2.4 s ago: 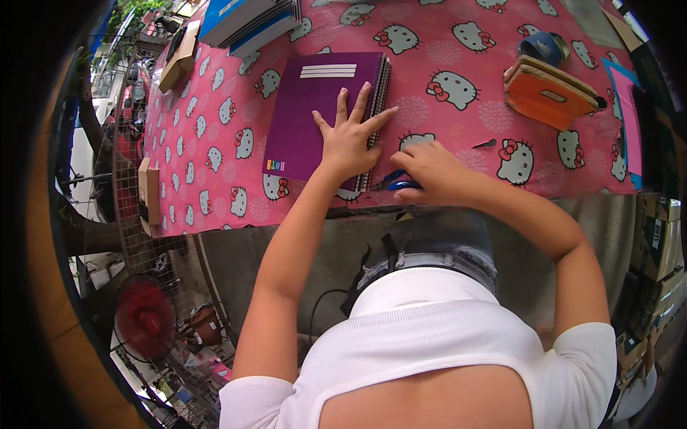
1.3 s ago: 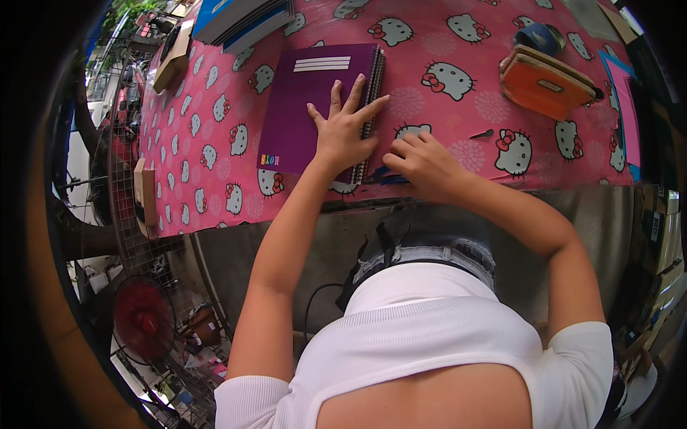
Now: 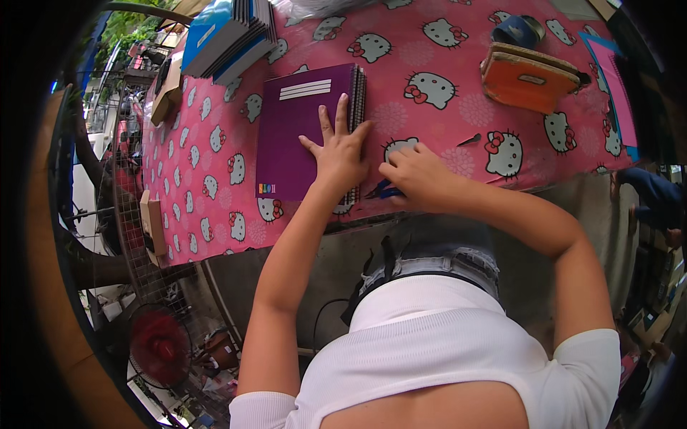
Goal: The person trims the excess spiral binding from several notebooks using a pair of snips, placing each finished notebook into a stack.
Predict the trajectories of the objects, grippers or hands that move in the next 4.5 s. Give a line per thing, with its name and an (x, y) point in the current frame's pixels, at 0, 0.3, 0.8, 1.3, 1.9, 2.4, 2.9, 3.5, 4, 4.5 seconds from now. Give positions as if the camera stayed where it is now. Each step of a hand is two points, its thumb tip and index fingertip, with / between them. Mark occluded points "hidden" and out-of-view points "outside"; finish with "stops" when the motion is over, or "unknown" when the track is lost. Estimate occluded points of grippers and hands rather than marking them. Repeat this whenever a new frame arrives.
stack of purple spiral notebooks: (307, 133) (307, 135) (307, 133) (314, 142) (317, 125) (297, 132) (328, 130) (313, 133) stops
blue-handled snips: (382, 191) (380, 193) (390, 196) (461, 144) (446, 148) (446, 148) (448, 148) (386, 187) stops
left hand: (364, 161)/(371, 124) (361, 161)/(368, 132) (362, 159)/(363, 146) (268, 137)/(243, 132) (346, 184)/(352, 175) (318, 129)/(333, 122) (268, 141)/(282, 141) (366, 214)/(347, 209) (361, 201)/(355, 199) (361, 200)/(351, 201)
right hand: (395, 200)/(390, 175) (386, 193)/(380, 175) (373, 198)/(389, 187) (407, 169)/(416, 126) (296, 78)/(316, 78) (278, 122)/(250, 106) (451, 168)/(447, 125) (383, 201)/(381, 173) (381, 197)/(379, 173) (392, 202)/(408, 178)

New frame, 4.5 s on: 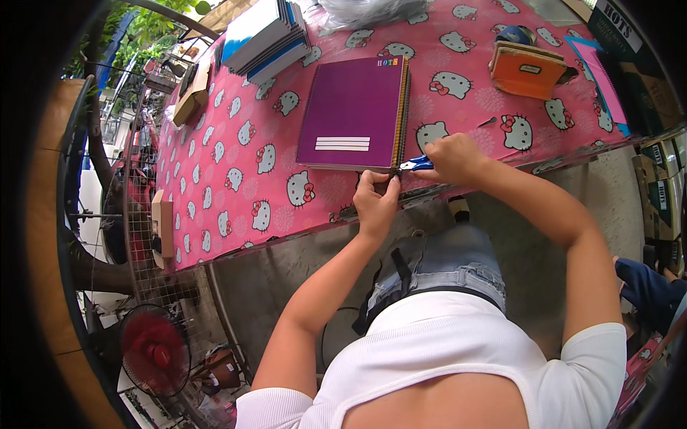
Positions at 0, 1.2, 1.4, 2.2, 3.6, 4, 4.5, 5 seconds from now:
blue-handled snips: (420, 164) (422, 162) (418, 163) (428, 161) (403, 182) (422, 171) (430, 162) (418, 165)
black spiral binding offcuts: hidden hidden hidden hidden (381, 214) (401, 214) (389, 210) (393, 187)
left hand: (394, 179)/(385, 180) (403, 182)/(394, 178) (403, 183)/(396, 180) (403, 182)/(395, 180) (380, 199)/(380, 196) (398, 192)/(403, 193) (386, 185)/(390, 193) (406, 185)/(392, 190)
right hand: (423, 181)/(436, 160) (424, 173)/(429, 146) (423, 174)/(427, 146) (432, 171)/(438, 145) (416, 186)/(416, 175) (432, 181)/(434, 167) (430, 175)/(442, 146) (423, 175)/(427, 147)

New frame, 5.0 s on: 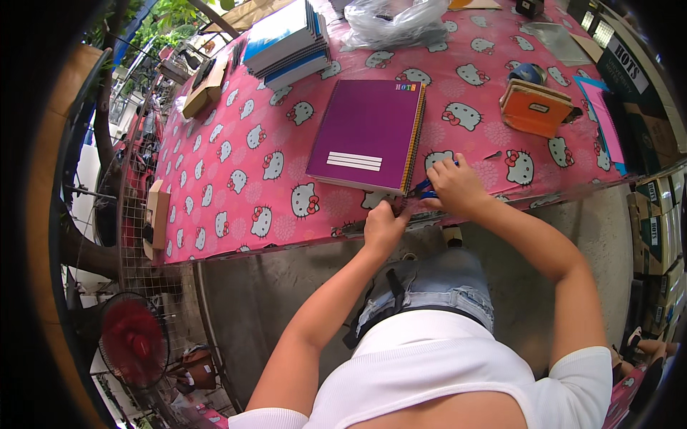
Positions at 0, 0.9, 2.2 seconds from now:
blue-handled snips: (424, 190) (467, 163) (468, 162)
black spiral binding offcuts: (397, 208) (406, 214) (449, 109)
left hand: (410, 208)/(395, 210) (418, 210)/(409, 210) (422, 157)/(399, 122)
right hand: (427, 200)/(435, 173) (456, 173)/(470, 138) (463, 84)/(448, 96)

